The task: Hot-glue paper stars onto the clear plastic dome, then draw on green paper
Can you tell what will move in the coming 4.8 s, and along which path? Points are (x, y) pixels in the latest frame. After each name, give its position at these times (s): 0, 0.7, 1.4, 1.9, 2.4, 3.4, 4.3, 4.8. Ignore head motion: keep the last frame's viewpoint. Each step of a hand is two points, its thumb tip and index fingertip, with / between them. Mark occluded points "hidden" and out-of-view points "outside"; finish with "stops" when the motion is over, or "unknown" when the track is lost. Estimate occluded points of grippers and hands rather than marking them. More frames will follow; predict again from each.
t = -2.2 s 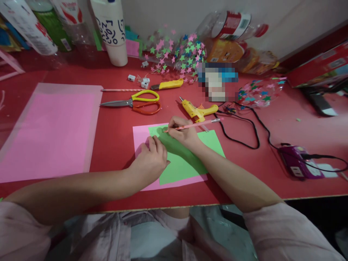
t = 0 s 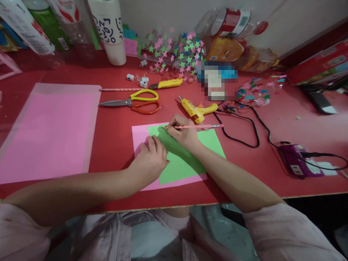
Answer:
pink pencil: (193, 127) (190, 131) (200, 117) (197, 122) (195, 124) (194, 124) (197, 122) (194, 126)
right hand: (169, 127)/(171, 130) (165, 132)/(169, 134) (173, 116)/(175, 124) (170, 126)/(173, 127) stops

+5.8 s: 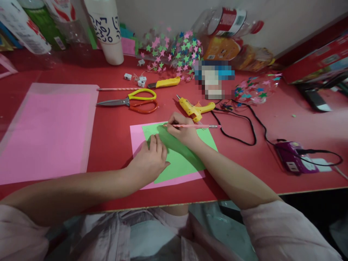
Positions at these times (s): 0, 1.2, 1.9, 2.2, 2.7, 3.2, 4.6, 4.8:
pink pencil: (192, 126) (191, 128) (202, 114) (187, 124) (187, 126) (186, 125) (190, 122) (190, 122)
green paper sheet: (177, 154) (177, 154) (176, 152) (169, 154) stops
right hand: (169, 125)/(171, 127) (168, 128)/(171, 130) (175, 111)/(177, 119) (163, 125)/(164, 127) (161, 128)/(166, 129) (162, 128)/(166, 129) (167, 126)/(170, 128) (167, 126)/(170, 128)

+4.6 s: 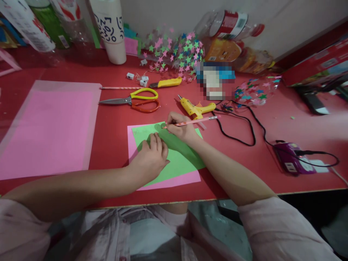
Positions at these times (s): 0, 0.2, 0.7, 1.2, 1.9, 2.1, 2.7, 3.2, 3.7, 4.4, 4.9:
pink pencil: (191, 122) (192, 122) (189, 126) (185, 127) (190, 127) (190, 126) (189, 129) (186, 131) (193, 127) (189, 127) (189, 127)

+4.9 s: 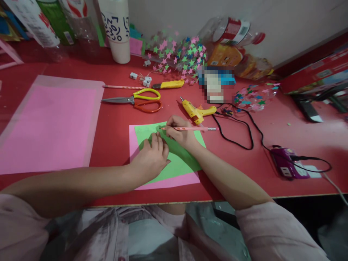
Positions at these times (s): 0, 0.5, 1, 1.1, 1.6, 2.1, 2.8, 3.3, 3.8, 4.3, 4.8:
pink pencil: (190, 129) (195, 123) (172, 137) (174, 135) (173, 132) (174, 133) (173, 134) (173, 132) (173, 131) (176, 133) (177, 133)
left hand: (168, 158)/(163, 140) (161, 157)/(155, 142) (159, 162)/(152, 145) (159, 163)/(150, 145) (159, 162)/(152, 146) (150, 163)/(144, 146) (150, 159)/(145, 143) stops
right hand: (166, 128)/(168, 129) (169, 122)/(173, 124) (151, 137)/(152, 135) (150, 135)/(152, 134) (149, 134)/(152, 135) (150, 134)/(153, 135) (149, 135)/(151, 138) (148, 133)/(152, 135) (148, 131)/(152, 133) (150, 133)/(155, 135) (153, 134)/(157, 136)

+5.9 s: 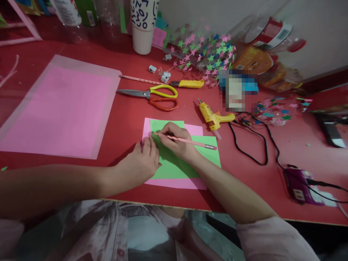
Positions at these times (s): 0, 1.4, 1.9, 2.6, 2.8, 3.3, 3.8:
pink pencil: (186, 141) (189, 145) (188, 143) (202, 139) (197, 140) stops
left hand: (158, 158)/(155, 143) (159, 158)/(155, 143) (159, 158)/(155, 143) (157, 153)/(159, 144) (158, 154)/(161, 144) stops
right hand: (159, 134)/(163, 138) (161, 137)/(165, 141) (162, 134)/(166, 138) (171, 135)/(174, 136) (169, 136)/(174, 138) (169, 135)/(174, 137) (169, 131)/(174, 134)

